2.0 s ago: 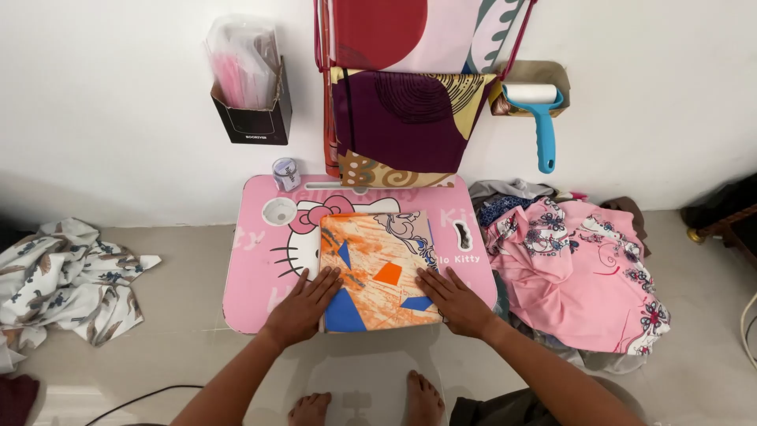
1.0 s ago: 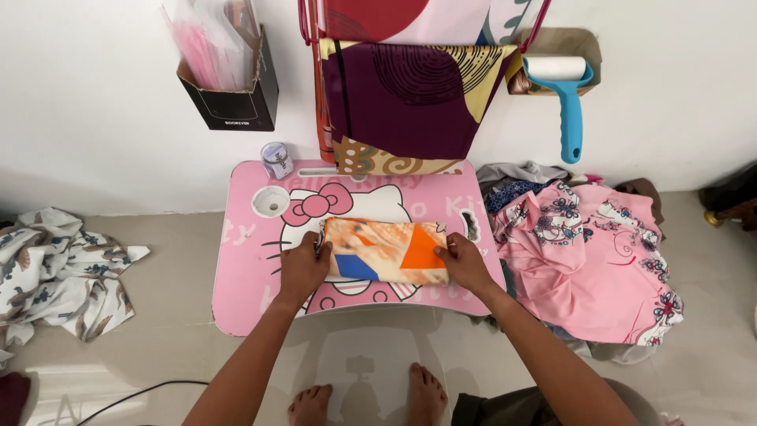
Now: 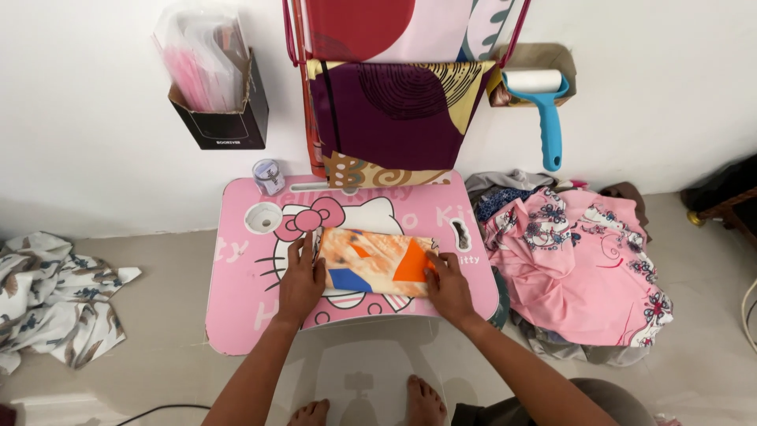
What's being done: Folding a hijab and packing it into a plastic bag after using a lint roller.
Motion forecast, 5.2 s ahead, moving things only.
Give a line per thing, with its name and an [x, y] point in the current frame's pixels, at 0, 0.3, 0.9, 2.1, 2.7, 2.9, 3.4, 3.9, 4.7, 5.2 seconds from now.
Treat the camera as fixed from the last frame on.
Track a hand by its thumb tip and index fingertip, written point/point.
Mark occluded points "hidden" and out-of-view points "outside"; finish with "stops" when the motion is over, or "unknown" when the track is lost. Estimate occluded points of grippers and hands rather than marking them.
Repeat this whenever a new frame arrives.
orange and blue patterned hijab: [375, 263] [374, 263] [377, 260] [378, 229] [369, 252] [364, 251] [353, 251] stops
blue-handled lint roller: [544, 104] [544, 104] [544, 104] [544, 104] [544, 104] [544, 104] [544, 104] [542, 100] [390, 267] [319, 229]
left hand: [321, 262]/[310, 232] [321, 255]/[311, 231] [370, 265]/[353, 232] [321, 226]/[318, 215] [304, 265]/[310, 256] [297, 260]/[305, 243] [418, 343]/[414, 299] [413, 347]/[422, 305] [411, 347]/[416, 307] [408, 345]/[413, 306]
right hand: [428, 272]/[427, 255] [423, 274]/[430, 251] [398, 266]/[404, 238] [426, 242]/[429, 231] [422, 299]/[414, 290] [415, 311]/[405, 298] [450, 281]/[442, 263] [537, 129]/[555, 111] [412, 286]/[405, 264] [340, 243]/[333, 222]

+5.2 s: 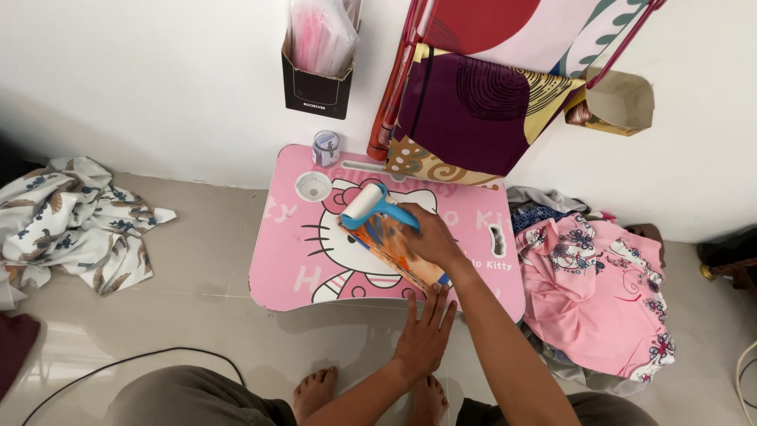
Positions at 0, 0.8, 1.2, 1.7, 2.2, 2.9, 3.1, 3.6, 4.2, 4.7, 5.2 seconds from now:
blue-handled lint roller: [381, 209] [453, 263] [383, 213] [457, 259] [441, 239] [437, 203] [427, 209] [480, 264] [461, 283] [485, 270] [646, 137]
left hand: [441, 337]/[454, 301] [437, 339]/[452, 303] [435, 338]/[450, 302] [436, 339]/[450, 303] [437, 338]/[449, 303] [410, 272]/[411, 251] [394, 246]/[374, 217] [394, 256]/[360, 223] [379, 249]/[353, 221] [384, 246]/[355, 221] [385, 254]/[369, 221]
right hand: [401, 226]/[397, 205] [474, 282]/[471, 262] [408, 231]/[401, 213] [479, 276]/[473, 259] [463, 256]/[458, 238] [455, 224]/[453, 205] [447, 230]/[442, 210] [502, 288]/[499, 268] [486, 309]/[482, 291] [505, 301]/[507, 295] [632, 171]/[632, 173]

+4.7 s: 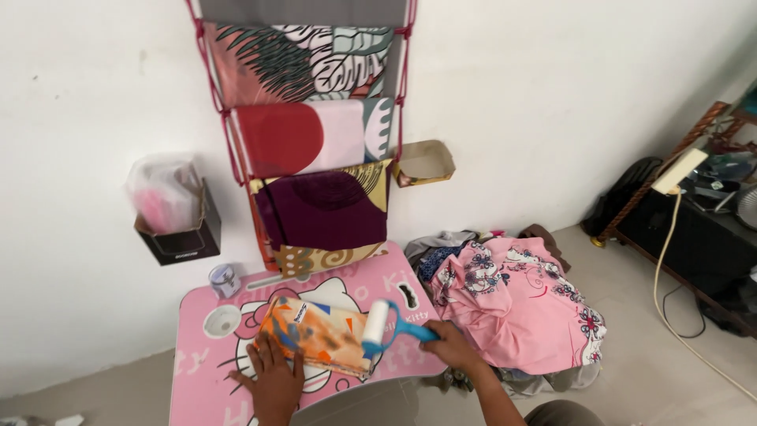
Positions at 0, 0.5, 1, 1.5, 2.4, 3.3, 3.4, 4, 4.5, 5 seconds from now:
orange and blue patterned hijab: [319, 336] [319, 336] [319, 336] [322, 353] [327, 357] [322, 346] [315, 341] [309, 341] stops
blue-handled lint roller: [397, 328] [450, 179] [436, 179] stops
left hand: [300, 348]/[268, 336] [304, 355]/[277, 331] [356, 386]/[340, 344] [342, 393]/[343, 374] [334, 394]/[327, 383] [320, 388]/[316, 381] [312, 381]/[309, 377] [295, 367]/[294, 373] [296, 361]/[289, 367] [292, 364]/[271, 361]
right hand: [422, 348]/[423, 341] [451, 206]/[453, 206] [438, 209]/[465, 188] [379, 417]/[354, 365] [385, 383]/[363, 371] [364, 345]/[359, 340] [345, 325]/[341, 321] [320, 317]/[321, 316] [312, 322]/[313, 318] [311, 321]/[315, 316]

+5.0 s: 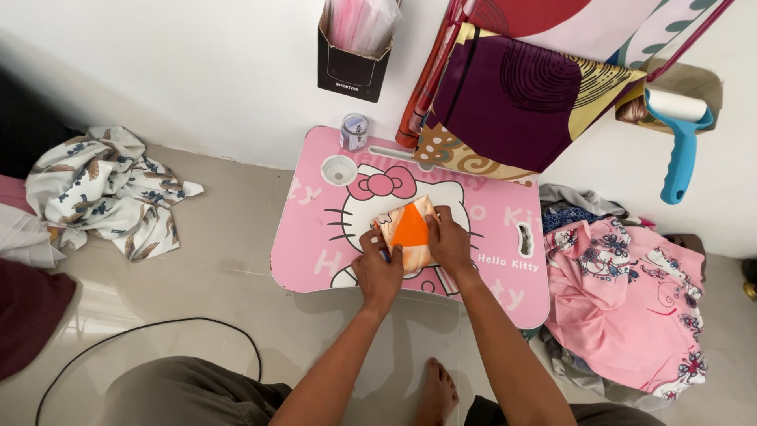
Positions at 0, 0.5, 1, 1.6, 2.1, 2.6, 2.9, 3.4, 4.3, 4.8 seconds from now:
left hand: [398, 249]/[379, 234] [396, 236]/[365, 218] [393, 239]/[362, 216] [400, 230]/[371, 209] [402, 231]/[377, 204] [401, 233]/[383, 208] [402, 232]/[379, 210] [420, 230]/[396, 185] [417, 220]/[399, 218] [410, 212]/[399, 213]
right hand: [429, 217]/[432, 213] [429, 219]/[428, 211] [432, 221]/[436, 210] [430, 224]/[429, 205] [426, 225]/[427, 208] [425, 226]/[426, 208] [434, 224]/[441, 207] [435, 222]/[435, 218] [430, 223]/[436, 232] [432, 221]/[443, 228]

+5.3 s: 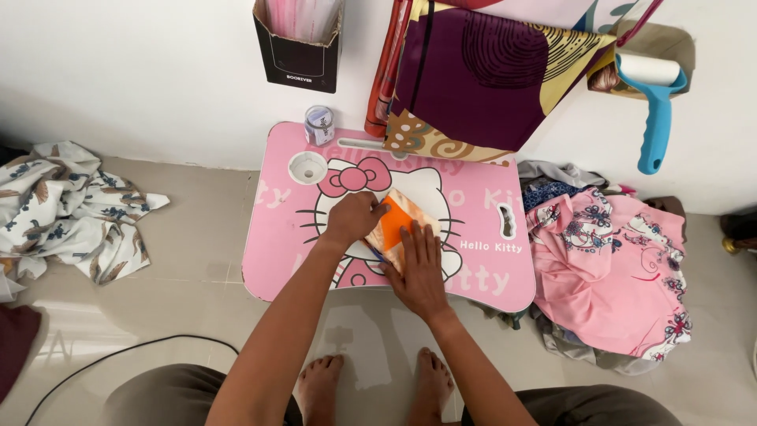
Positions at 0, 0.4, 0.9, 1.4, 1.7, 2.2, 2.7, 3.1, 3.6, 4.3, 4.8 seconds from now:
orange and blue patterned hijab: [399, 230] [401, 227] [402, 233] [412, 238] [414, 237] [404, 234] stops
blue-handled lint roller: [655, 96] [655, 96] [655, 96] [655, 96] [655, 96] [655, 96] [655, 96] [655, 96] [708, 93] [398, 244] [443, 241]
left hand: [388, 208]/[375, 210] [389, 207]/[381, 209] [392, 209]/[383, 208] [403, 215]/[385, 212] [410, 209]/[399, 185] [424, 250]/[394, 209] [455, 299]/[447, 255] [433, 301]/[430, 259] [460, 313]/[454, 269] [448, 309]/[442, 271] [454, 313]/[431, 267]
right hand: [379, 265]/[402, 230] [391, 255]/[414, 231] [423, 228]/[433, 221] [436, 228]/[440, 220] [430, 233]/[432, 208] [419, 239]/[427, 209] [478, 246]/[487, 231] [635, 220]/[627, 213] [698, 136]/[743, 109] [410, 275]/[408, 245] [456, 275]/[458, 244]

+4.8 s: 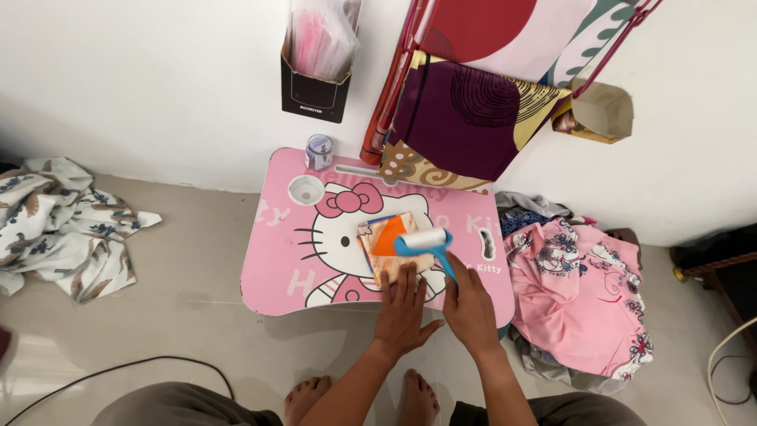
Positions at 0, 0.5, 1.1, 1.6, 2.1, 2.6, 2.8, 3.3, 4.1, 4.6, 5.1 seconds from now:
orange and blue patterned hijab: [396, 247] [396, 247] [396, 247] [396, 247] [396, 247] [396, 247] [396, 247] [396, 247] [432, 269] [408, 254] [412, 257]
blue-handled lint roller: [435, 251] [416, 229] [396, 257] [410, 239] [420, 229] [616, 163] [621, 134] [607, 139] stops
left hand: [445, 320]/[424, 277] [445, 320]/[423, 273] [444, 312]/[432, 275] [445, 319]/[431, 272] [448, 321]/[434, 273] [447, 321]/[427, 277] [447, 321]/[429, 278] [422, 313]/[436, 268] [429, 256]/[432, 250] [420, 268]/[407, 266] [434, 288]/[426, 256]
right hand: [448, 280]/[449, 253] [431, 252]/[427, 228] [408, 286]/[407, 260] [428, 268]/[426, 241] [433, 256]/[432, 231] [611, 201]/[634, 181] [619, 166]/[645, 144] [610, 223]/[644, 216] [470, 261]/[455, 254] [415, 241]/[414, 227] [417, 232]/[419, 224]

